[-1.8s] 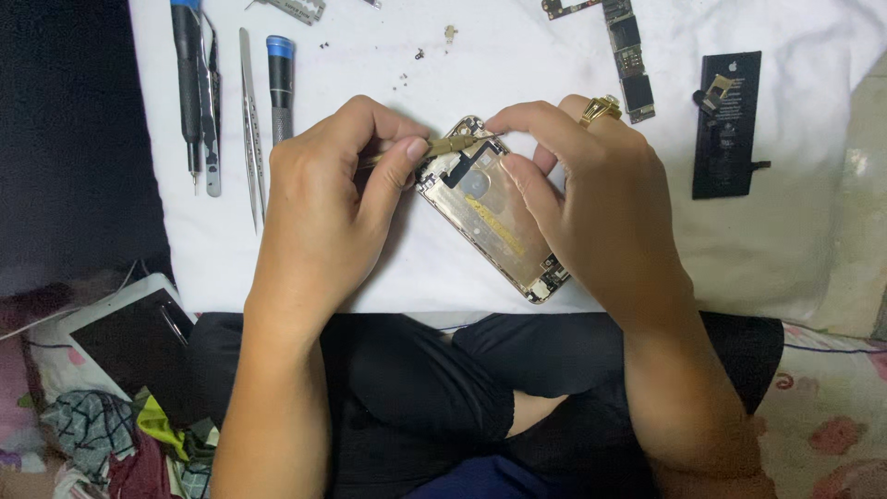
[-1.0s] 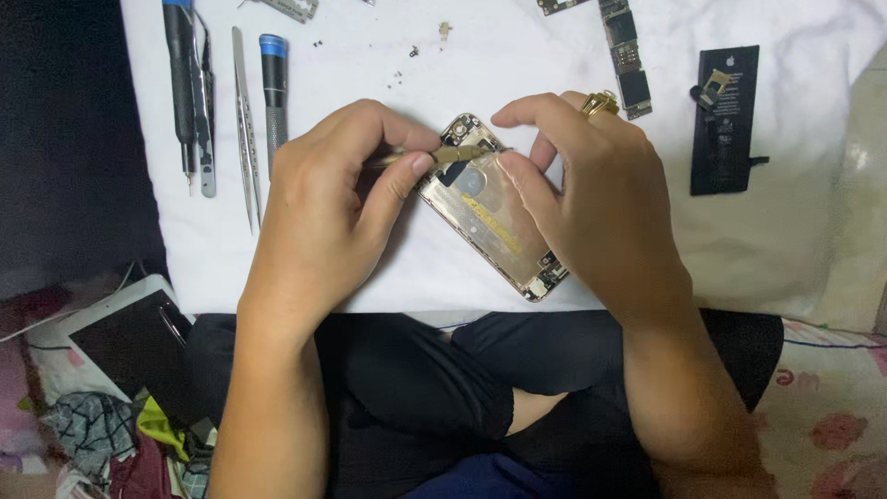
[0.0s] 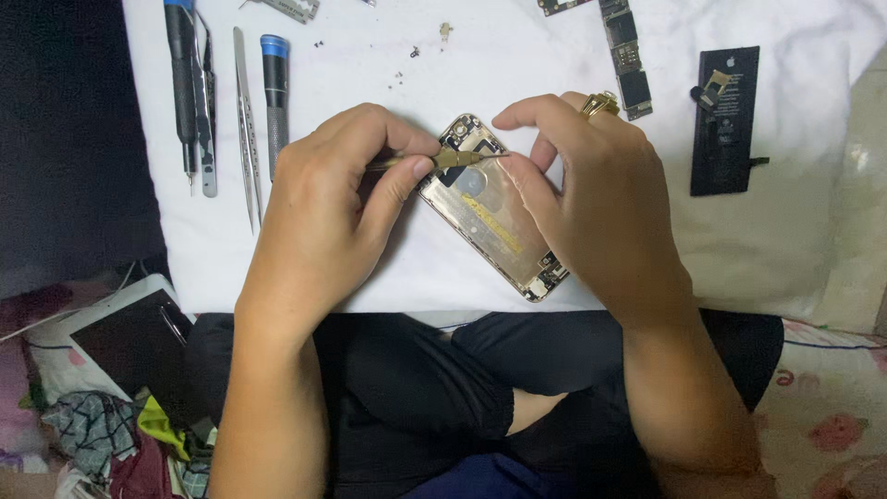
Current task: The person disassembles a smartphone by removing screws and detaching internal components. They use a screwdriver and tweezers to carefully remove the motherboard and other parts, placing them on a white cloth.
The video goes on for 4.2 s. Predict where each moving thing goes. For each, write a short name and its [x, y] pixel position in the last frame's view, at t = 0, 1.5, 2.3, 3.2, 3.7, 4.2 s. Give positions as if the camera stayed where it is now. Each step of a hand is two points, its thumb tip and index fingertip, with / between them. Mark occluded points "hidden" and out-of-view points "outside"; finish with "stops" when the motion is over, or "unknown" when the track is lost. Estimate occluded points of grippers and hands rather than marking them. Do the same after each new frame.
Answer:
left hand: [426, 155]/[426, 158] [407, 142]/[409, 150] [415, 147]/[415, 151] [429, 175]/[420, 167] [432, 164]/[427, 157] [436, 172]/[438, 159]

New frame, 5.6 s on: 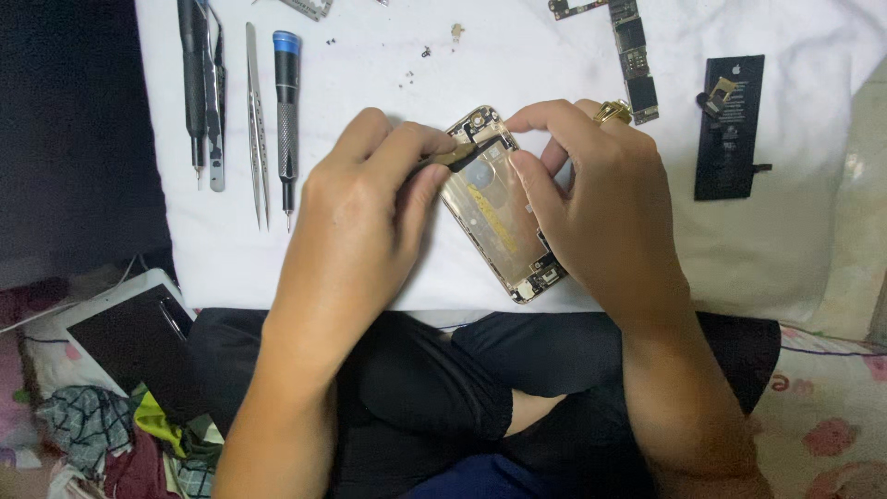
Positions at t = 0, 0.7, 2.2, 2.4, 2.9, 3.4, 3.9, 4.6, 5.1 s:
gold precision screwdriver: [428, 165] hidden [339, 133] [341, 137] [421, 157] [431, 158] stops
left hand: [437, 165]/[451, 147] [356, 171]/[375, 95] [358, 115]/[357, 130] [354, 119]/[362, 129] [413, 158]/[437, 156] [430, 156]/[451, 157] [433, 160]/[453, 161] [431, 160]/[448, 160] [432, 160]/[446, 163]
right hand: [521, 158]/[511, 134] [525, 157]/[514, 137] [524, 156]/[513, 139] [523, 160]/[514, 134] [520, 160]/[527, 138] [520, 164]/[533, 153] [520, 163]/[535, 162] stops

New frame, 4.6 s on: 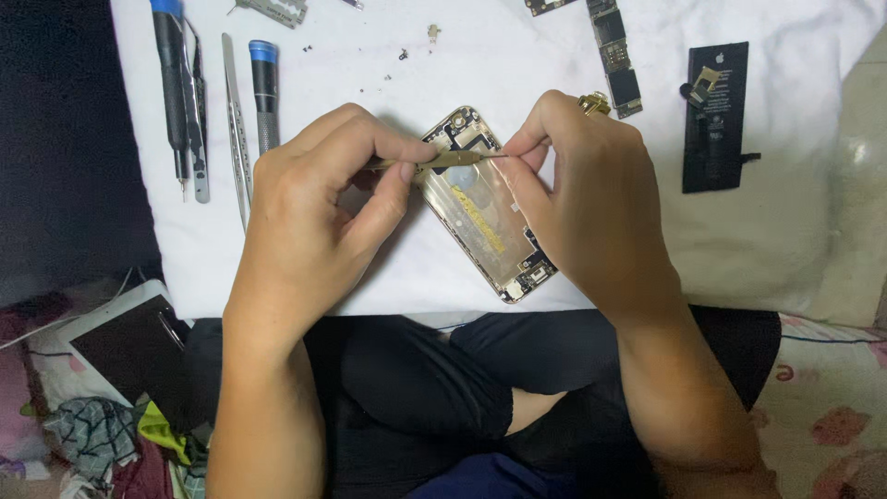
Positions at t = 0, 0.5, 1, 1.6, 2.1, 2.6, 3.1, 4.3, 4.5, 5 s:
left hand: [408, 161]/[425, 161] [409, 161]/[423, 164] [410, 160]/[425, 159] [447, 170]/[456, 153] [406, 176]/[412, 167] [410, 180]/[413, 167] [411, 177]/[410, 167] [431, 167]/[432, 161] [426, 169]/[431, 153] [437, 170]/[432, 162]
right hand: [501, 161]/[518, 160] [502, 158]/[519, 160] [502, 159]/[514, 154] [505, 164]/[510, 140] [498, 154]/[499, 136] stops

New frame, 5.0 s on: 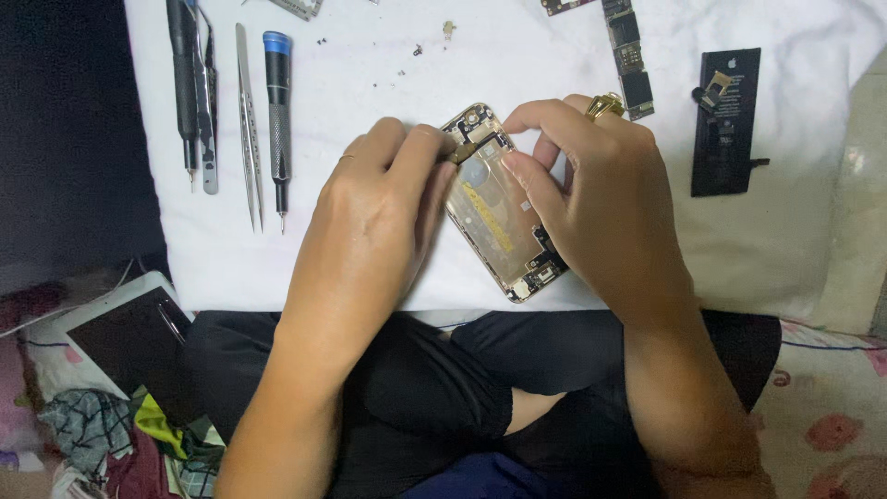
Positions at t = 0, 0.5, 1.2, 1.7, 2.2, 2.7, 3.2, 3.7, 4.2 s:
gold precision screwdriver: [443, 162] [452, 160] [347, 94] [343, 94] [349, 98] [362, 101] [350, 96] [305, 58] [235, 82]
open smartphone housing: [500, 204] [499, 202] [493, 203] [513, 188] [516, 188] [514, 190] [526, 183] [528, 183] [533, 184]
left hand: [452, 167]/[447, 159] [442, 170]/[454, 155] [328, 96]/[345, 63] [324, 93]/[344, 56] [335, 95]/[357, 64] [343, 97]/[367, 72] [331, 94]/[358, 64] [274, 81]/[287, 40] [249, 173]/[241, 1]
right hand: [509, 159]/[508, 136] [510, 156]/[508, 137] [448, 233]/[502, 117] [499, 234]/[473, 153] [486, 233]/[460, 153] [485, 223]/[468, 159] [505, 225]/[465, 163] [510, 220]/[468, 162] [512, 211]/[464, 161]

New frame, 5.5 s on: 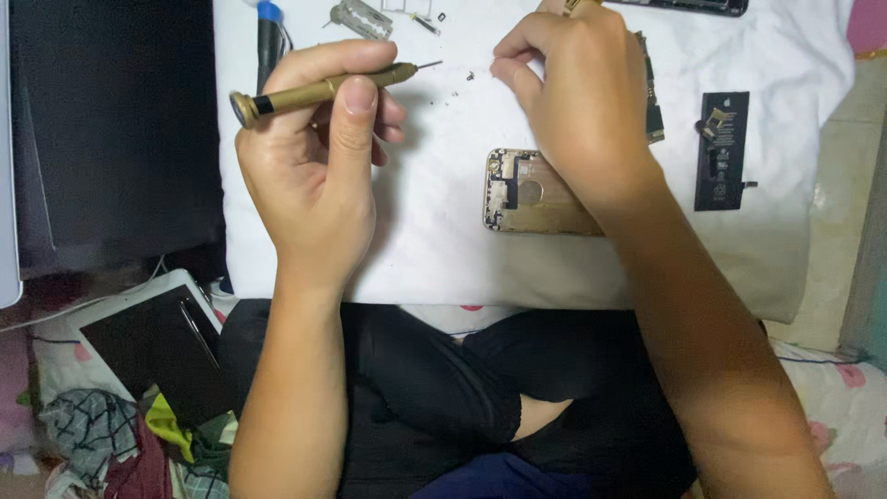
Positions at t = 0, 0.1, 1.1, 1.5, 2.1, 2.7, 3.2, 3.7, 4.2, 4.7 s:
gold precision screwdriver: [333, 90] [334, 89] [487, 158] [469, 154] [472, 158] [394, 120] [392, 118] [387, 117] stops
small metal bracket: [492, 73] [492, 73] [559, 158] [549, 164] [543, 174] hidden hidden hidden hidden hidden
left hand: [355, 78]/[384, 62] [359, 77]/[387, 62] [529, 170]/[502, 192] [522, 175]/[518, 190] [522, 181]/[514, 195] [448, 121]/[447, 138] [449, 120]/[443, 133] [444, 122]/[439, 131] stops
right hand: [500, 62]/[504, 65] [499, 67]/[505, 67] [546, 165]/[546, 175] [535, 180]/[548, 167] [529, 181]/[540, 175] [501, 175]/[509, 169] [508, 172]/[512, 175] [508, 183]/[513, 182] [511, 187]/[523, 185] [513, 186]/[502, 167]

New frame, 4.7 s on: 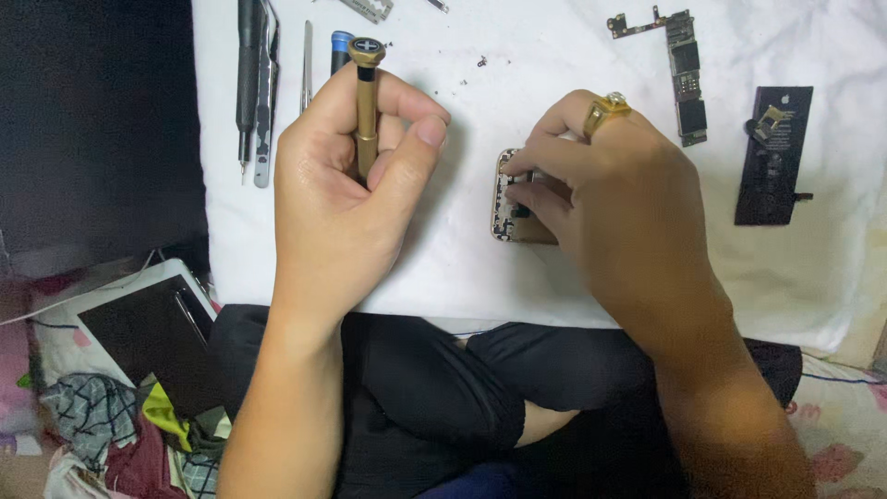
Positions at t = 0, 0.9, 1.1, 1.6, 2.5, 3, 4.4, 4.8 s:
gold precision screwdriver: [366, 115] [447, 119] [457, 116] [471, 124] [485, 135] hidden hidden hidden
left hand: [437, 122]/[430, 133] [487, 127]/[447, 42] [493, 136]/[410, 37] [506, 144]/[442, 50] [516, 157]/[463, 67] [537, 160]/[558, 110] [541, 150]/[572, 113] [550, 161]/[595, 122]
right hand: [522, 190]/[510, 169] [496, 238]/[514, 197] [495, 235]/[514, 199] [495, 236]/[513, 199] [496, 234]/[513, 194] [499, 231]/[512, 189] [506, 224]/[516, 189] [509, 228]/[519, 199]

